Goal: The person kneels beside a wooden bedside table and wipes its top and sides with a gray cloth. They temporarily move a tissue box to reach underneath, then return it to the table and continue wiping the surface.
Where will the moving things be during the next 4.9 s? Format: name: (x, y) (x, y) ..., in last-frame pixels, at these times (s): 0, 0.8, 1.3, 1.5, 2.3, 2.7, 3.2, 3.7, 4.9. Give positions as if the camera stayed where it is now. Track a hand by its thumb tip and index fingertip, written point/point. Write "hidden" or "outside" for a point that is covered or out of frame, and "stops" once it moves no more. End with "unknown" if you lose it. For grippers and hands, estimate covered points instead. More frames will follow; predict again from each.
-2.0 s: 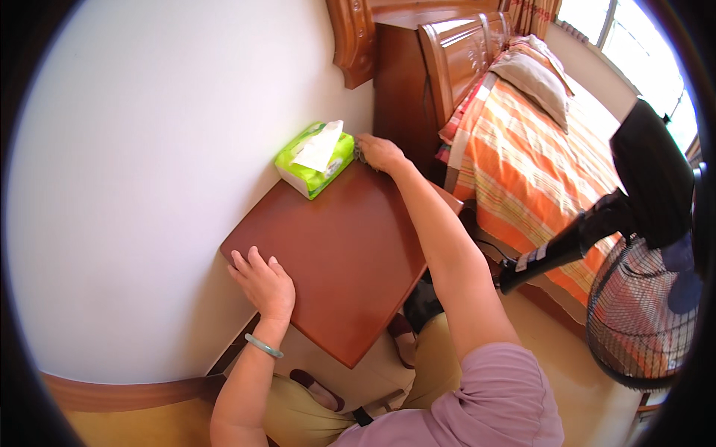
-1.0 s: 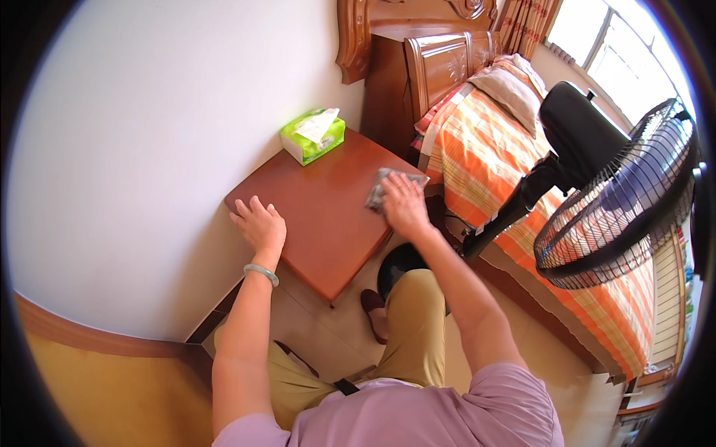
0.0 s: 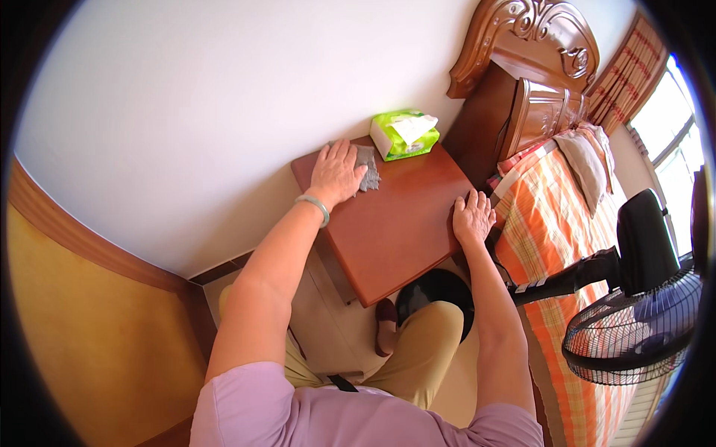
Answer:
gray cloth: (358, 169) (345, 222) (306, 165) (318, 185) (327, 305) (350, 268) (319, 232) (329, 274) (331, 235)
left hand: (364, 169)/(353, 147) (350, 225)/(316, 212) (310, 162)/(295, 171) (325, 184)/(309, 191) (316, 290)/(329, 283) (359, 274)/(339, 256) (315, 230)/(320, 235) (324, 266)/(337, 265) (337, 233)/(329, 222)
right hand: (461, 199)/(476, 190) (464, 196)/(477, 188) (462, 195)/(476, 187) (462, 196)/(476, 187) (464, 194)/(477, 186) (470, 198)/(483, 190) (482, 208)/(493, 198) (480, 207)/(490, 196) (475, 203)/(487, 193)

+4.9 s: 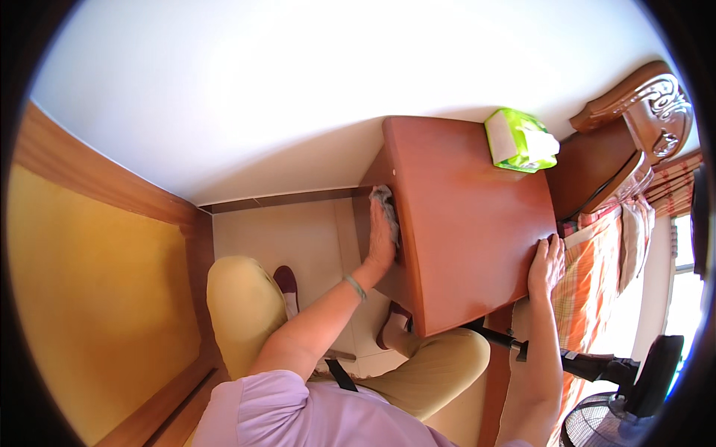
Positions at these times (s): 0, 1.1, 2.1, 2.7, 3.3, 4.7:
gray cloth: (386, 212) (378, 265) (424, 179) (446, 177) (476, 241) (518, 242)
green tissue pack: (520, 141) (520, 141) (520, 141) (520, 141) (520, 141) (446, 145)
left hand: (396, 214)/(387, 194) (375, 257)/(385, 252) (433, 187)/(433, 153) (460, 191)/(461, 156) (411, 163)/(382, 128) (420, 161)/(422, 164)
right hand: (546, 242)/(558, 235) (541, 234)/(554, 229) (533, 232)/(547, 227) (535, 233)/(549, 229) (468, 243)/(482, 219) (513, 239)/(526, 223)

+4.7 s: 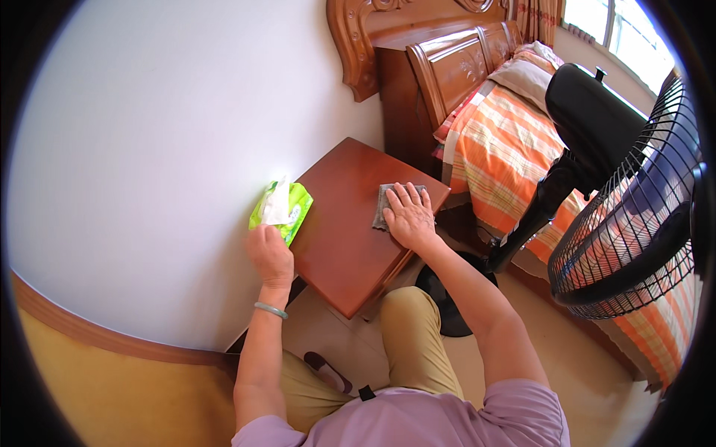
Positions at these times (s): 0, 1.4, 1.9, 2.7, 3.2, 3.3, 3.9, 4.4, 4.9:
gray cloth: (397, 207) (377, 159) (427, 192) (381, 251) (430, 191) (440, 185) (394, 234) (338, 324) (375, 279)
left hand: (276, 232)/(277, 233) (316, 246)/(302, 245) (316, 240)/(302, 241) (310, 239)/(295, 238) (313, 243)/(299, 239) (315, 242)/(301, 239) (310, 235)/(297, 235) (309, 232)/(296, 231) (309, 239)/(295, 237)
right hand: (387, 210)/(391, 190) (378, 157)/(385, 153) (426, 196)/(441, 184) (374, 255)/(406, 242) (426, 192)/(452, 185) (435, 185)/(459, 179) (388, 242)/(415, 232) (352, 322)/(360, 302) (371, 278)/(383, 271)

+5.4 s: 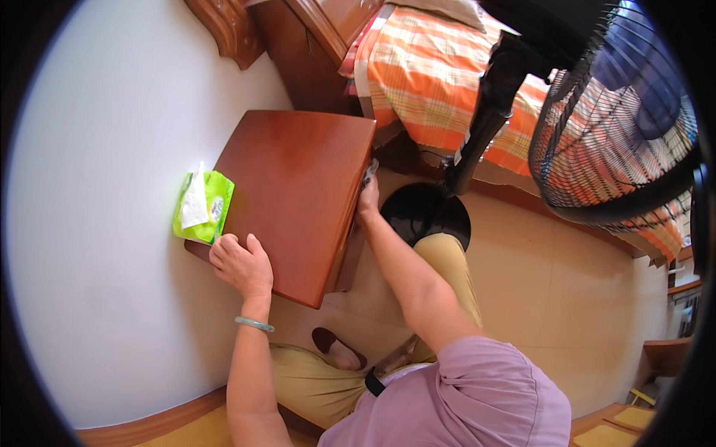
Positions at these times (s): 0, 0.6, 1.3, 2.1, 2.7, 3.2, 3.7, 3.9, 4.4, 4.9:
gray cloth: (369, 174) (363, 198) (331, 243) (353, 199) (336, 259) (332, 252) (357, 172) (365, 146) (378, 126) (339, 253)
right hand: (370, 172)/(360, 167) (367, 199)/(360, 192) (334, 254)/(342, 236) (352, 206)/(358, 190) (337, 265)/(335, 247) (320, 261)/(341, 237) (341, 174)/(368, 160) (350, 148)/(377, 137) (366, 128)/(380, 119) (331, 259)/(340, 240)

